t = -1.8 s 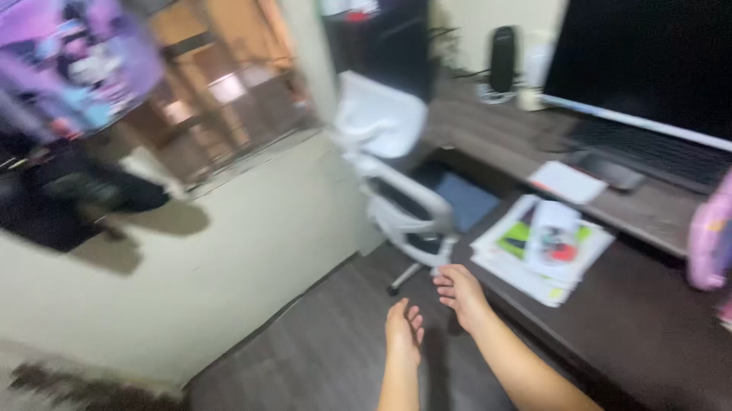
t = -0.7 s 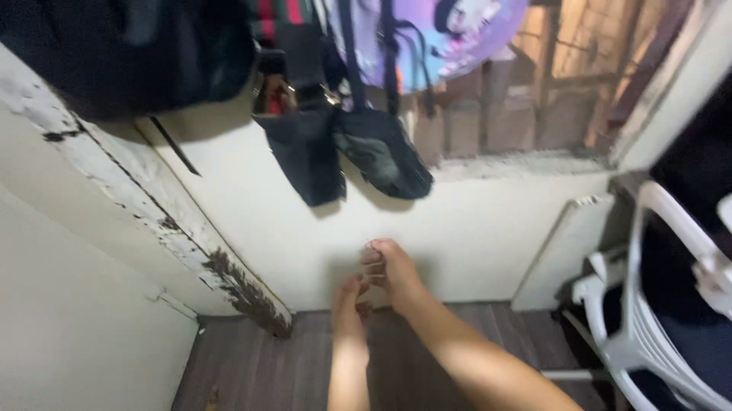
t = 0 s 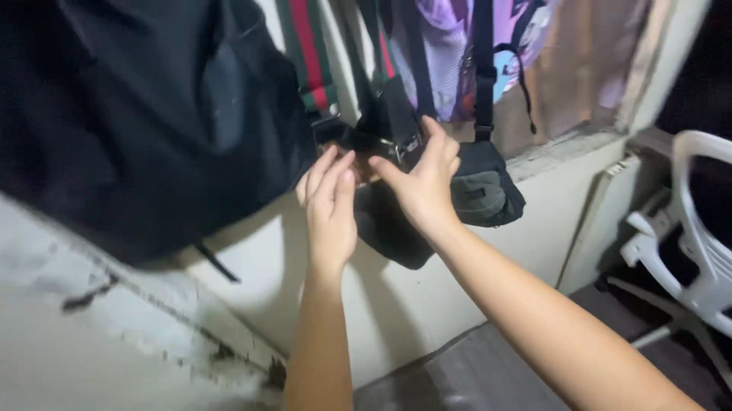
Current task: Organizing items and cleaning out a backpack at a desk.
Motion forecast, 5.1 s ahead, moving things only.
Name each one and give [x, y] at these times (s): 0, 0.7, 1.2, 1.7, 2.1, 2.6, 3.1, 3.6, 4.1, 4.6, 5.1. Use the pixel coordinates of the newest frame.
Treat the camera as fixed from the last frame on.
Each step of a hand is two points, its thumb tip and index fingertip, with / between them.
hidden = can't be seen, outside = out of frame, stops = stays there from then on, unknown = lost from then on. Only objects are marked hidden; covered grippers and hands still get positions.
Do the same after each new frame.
black shoulder bag with striped strap: [387, 211] [380, 213] [379, 204] [392, 202] [399, 197] [404, 202] [400, 205] [414, 204] [366, 198] [302, 249] [297, 255]
left hand: [347, 175]/[349, 157] [408, 169]/[399, 182] [415, 146]/[409, 144] [424, 101]/[427, 106] [435, 102]/[439, 106] [448, 138]/[444, 119] [422, 129]/[431, 116] [324, 157]/[333, 146] [412, 194]/[404, 133] [273, 213]/[290, 185] [261, 214]/[277, 196]
right hand: [378, 163]/[426, 118] [419, 164]/[417, 131] [420, 131]/[410, 118] [441, 115]/[470, 84] [443, 101]/[455, 87] [461, 100]/[455, 108] [474, 96]/[474, 104] [521, 97]/[510, 110] [459, 156]/[450, 167] [365, 260]/[372, 212] [372, 241]/[382, 200]

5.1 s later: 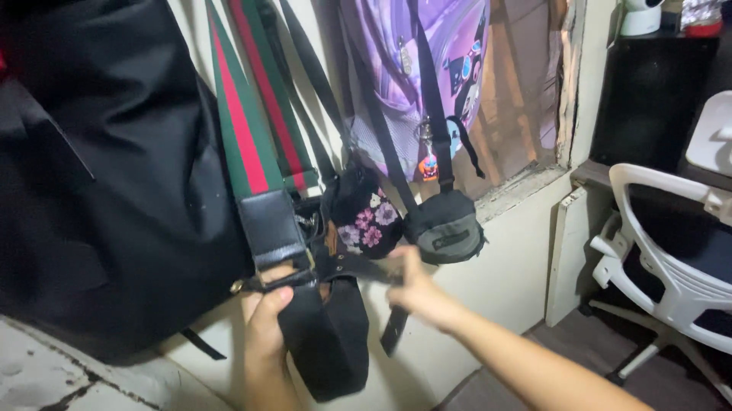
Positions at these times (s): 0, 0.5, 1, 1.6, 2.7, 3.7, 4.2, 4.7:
black shoulder bag with striped strap: [318, 325] [394, 311] [395, 280] [394, 254] [366, 259] [359, 262] [397, 239] [397, 239]
small black and gray sling pouch: [444, 228] [444, 228] [444, 228] hidden hidden hidden [477, 244] [472, 208]
left hand: [284, 293]/[296, 272] [396, 284]/[389, 263] [366, 242]/[342, 224] [400, 297]/[391, 300] [377, 269]/[365, 266] [373, 267]/[344, 251] [473, 153]/[448, 136] [453, 157]/[447, 156]
right hand: [392, 297]/[392, 254] [345, 190]/[302, 170] [397, 206]/[402, 155] [426, 176]/[431, 156] [406, 187]/[407, 173] [405, 204]/[404, 191] [456, 186]/[445, 183] [457, 178]/[448, 175]

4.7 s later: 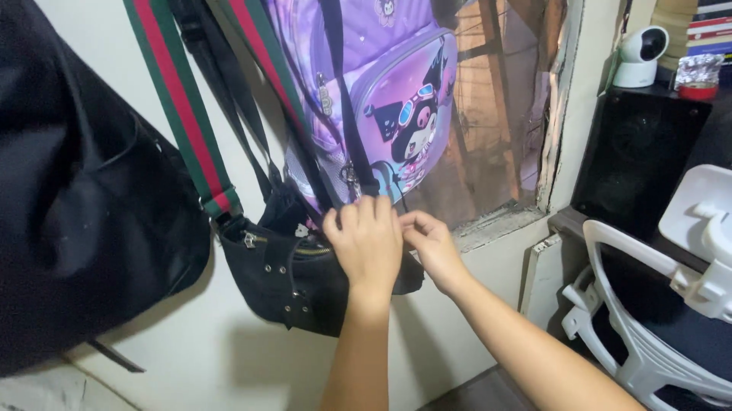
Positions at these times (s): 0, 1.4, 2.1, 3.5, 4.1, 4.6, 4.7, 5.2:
small black and gray sling pouch: [406, 269] [398, 274] [357, 311] stops
left hand: [393, 211]/[385, 211] [344, 184]/[320, 173] [211, 249]/[197, 240] outside outside [303, 404]/[295, 387] [308, 398]/[297, 373] [392, 363]/[416, 366]
right hand: [403, 231]/[394, 226] [376, 208]/[363, 180] [225, 246]/[222, 231] outside/[239, 410] outside [284, 401]/[283, 388] [291, 383]/[291, 362] [437, 357]/[459, 326]

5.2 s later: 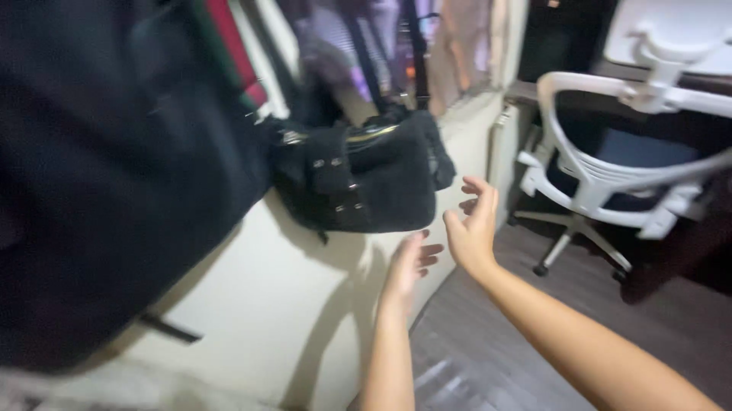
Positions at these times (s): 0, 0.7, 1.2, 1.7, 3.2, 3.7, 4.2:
black shoulder bag with striped strap: [357, 177] [339, 178] [313, 188] [385, 120] stops
small black and gray sling pouch: [436, 154] [444, 125] [504, 98] [484, 105] [507, 53] [515, 81] [500, 115]
left hand: [414, 235]/[430, 234] [366, 236]/[392, 219] [337, 245]/[352, 242] [469, 165]/[423, 149] [461, 140]/[442, 120] [435, 29]/[412, 18] [381, 20]/outside
right hand: [454, 212]/[469, 178] [456, 144]/[459, 129] [494, 107]/[482, 99] [477, 145]/[464, 129] [447, 89]/[452, 54] [415, 49]/[431, 23] [441, 55]/[434, 19]

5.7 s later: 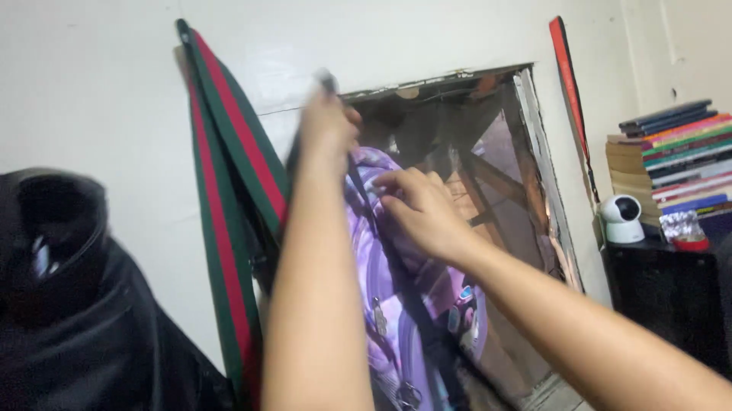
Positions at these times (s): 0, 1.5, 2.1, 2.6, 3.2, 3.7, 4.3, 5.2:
purple cartoon backpack: [412, 303] [424, 291] [478, 332] [518, 346] outside outside outside hidden
left hand: [334, 97]/[340, 93] [321, 119]/[321, 124] [307, 96]/[304, 90] [420, 213]/[410, 190] [556, 319]/[548, 306] outside outside unknown
right hand: [386, 202]/[380, 182] [410, 137]/[412, 139] [451, 186]/[450, 189] [498, 210]/[499, 211] [638, 256]/[637, 255] outside outside unknown

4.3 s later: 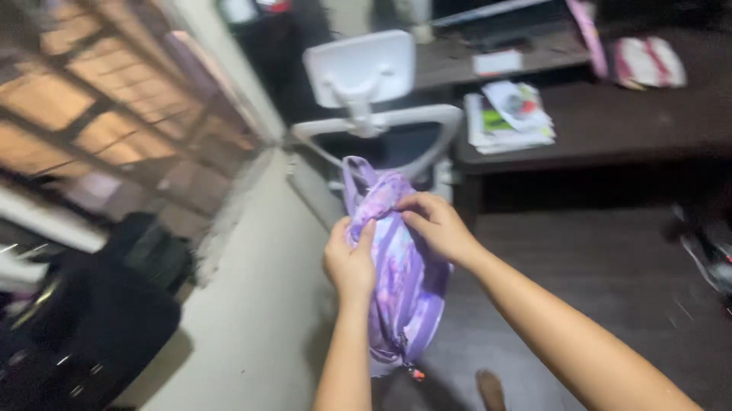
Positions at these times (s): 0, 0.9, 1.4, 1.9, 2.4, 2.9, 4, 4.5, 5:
purple cartoon backpack: [398, 274] [722, 186] outside outside [724, 25] [725, 27] outside [730, 44] [706, 46]
left hand: [374, 224]/[351, 220] [696, 146]/[666, 144] outside/[731, 42] outside outside [684, 49]/[670, 57] outside outside [694, 50]/[701, 19]
right hand: [405, 217]/[402, 207] [731, 126]/[728, 121] outside outside [731, 23]/[724, 4] [724, 25]/[720, 5] outside outside [691, 90]/[667, 70]

